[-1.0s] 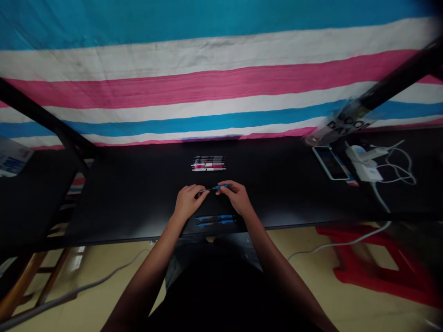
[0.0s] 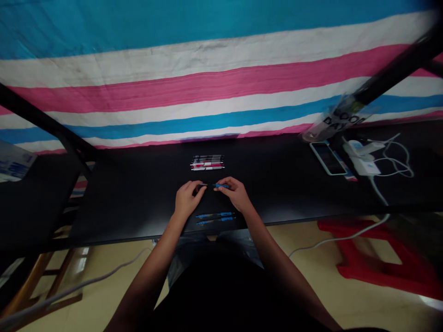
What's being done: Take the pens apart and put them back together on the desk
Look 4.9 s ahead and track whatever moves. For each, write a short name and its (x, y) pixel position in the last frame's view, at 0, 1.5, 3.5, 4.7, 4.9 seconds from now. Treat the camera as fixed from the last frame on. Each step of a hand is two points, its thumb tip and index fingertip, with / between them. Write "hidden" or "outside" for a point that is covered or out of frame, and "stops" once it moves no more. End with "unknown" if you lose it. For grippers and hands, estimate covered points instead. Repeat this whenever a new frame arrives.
left hand: (204, 187)/(203, 184) (200, 186)/(203, 182) (177, 285)/(177, 295) (200, 186)/(201, 183) (201, 188)/(204, 185)

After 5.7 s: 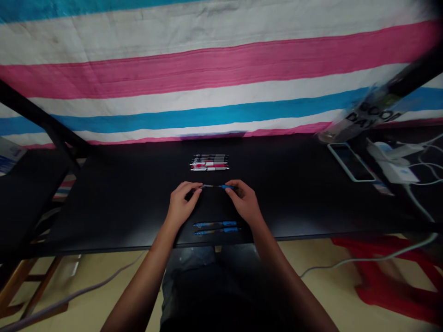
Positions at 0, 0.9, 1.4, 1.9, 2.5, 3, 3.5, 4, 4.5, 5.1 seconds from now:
blue click pen: (221, 186) (221, 188) (214, 193) (214, 195) (213, 193) (212, 194) (211, 193) (208, 188) stops
left hand: (200, 189)/(203, 186) (204, 192)/(207, 187) (207, 197)/(210, 193) (208, 199)/(212, 194) (206, 197)/(210, 193) (206, 198)/(210, 194) (207, 197)/(211, 194) (183, 179)/(196, 185) (182, 177)/(194, 187) (183, 182)/(190, 185)
right hand: (227, 188)/(225, 186) (226, 189)/(223, 185) (221, 194)/(219, 190) (221, 192)/(219, 194) (224, 190)/(223, 192) (225, 190)/(225, 199) (224, 192)/(224, 195) (225, 189)/(224, 198) (221, 193)/(219, 190) (223, 192)/(220, 191)

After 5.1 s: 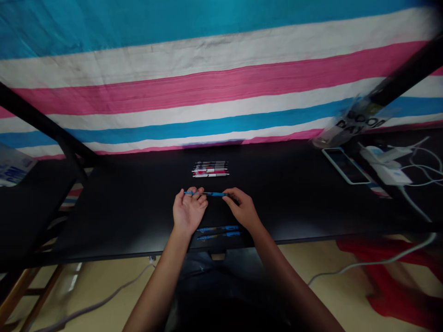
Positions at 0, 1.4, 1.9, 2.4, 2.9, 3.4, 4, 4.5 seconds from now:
blue click pen: (210, 194) (210, 194) (210, 194) (210, 195) (211, 195) (213, 192) (212, 186) (210, 179)
left hand: (186, 188)/(193, 191) (189, 190)/(192, 194) (190, 189)/(192, 191) (188, 189)/(192, 191) (189, 189)/(193, 189) (189, 187)/(195, 190) (197, 188)/(196, 185) (196, 183)/(195, 181)
right hand: (224, 197)/(221, 196) (224, 197)/(222, 197) (224, 197)/(222, 196) (224, 197)/(222, 197) (225, 197)/(223, 196) (228, 194)/(226, 192) (227, 187)/(225, 185) (226, 180)/(223, 178)

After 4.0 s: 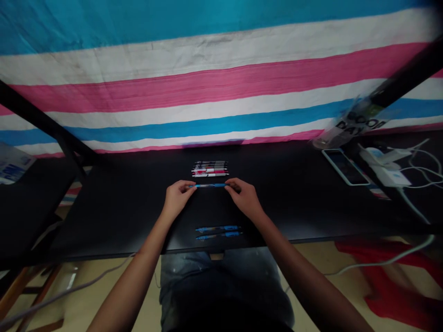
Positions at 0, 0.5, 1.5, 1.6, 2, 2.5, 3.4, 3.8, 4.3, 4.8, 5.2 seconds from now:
blue click pen: (217, 229) (217, 229) (216, 224) (216, 217) (217, 211) (211, 191) stops
left hand: (196, 187)/(195, 185) (195, 182)/(194, 180) (188, 174)/(190, 177) (185, 173)/(188, 177) (194, 180)/(195, 184) (209, 194)/(211, 192) stops
right hand: (226, 187)/(224, 184) (225, 180)/(222, 178) (226, 222)/(224, 225) (227, 216)/(224, 219) (227, 214)/(223, 214) (215, 188)/(220, 199) (219, 187)/(216, 188) (219, 188)/(216, 182) (218, 189)/(218, 184) (218, 190)/(218, 186) (219, 190)/(219, 190)

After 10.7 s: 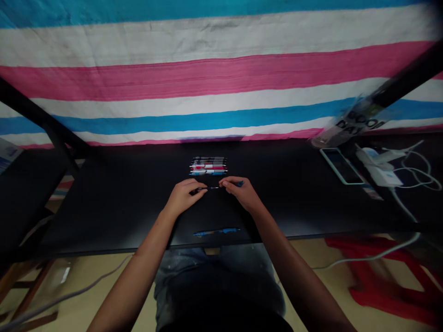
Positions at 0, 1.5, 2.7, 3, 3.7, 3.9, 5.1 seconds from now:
right hand: (222, 182)/(219, 183) (221, 183)/(218, 184) (232, 172)/(221, 178) (240, 169)/(227, 185) (219, 188)/(219, 184) stops

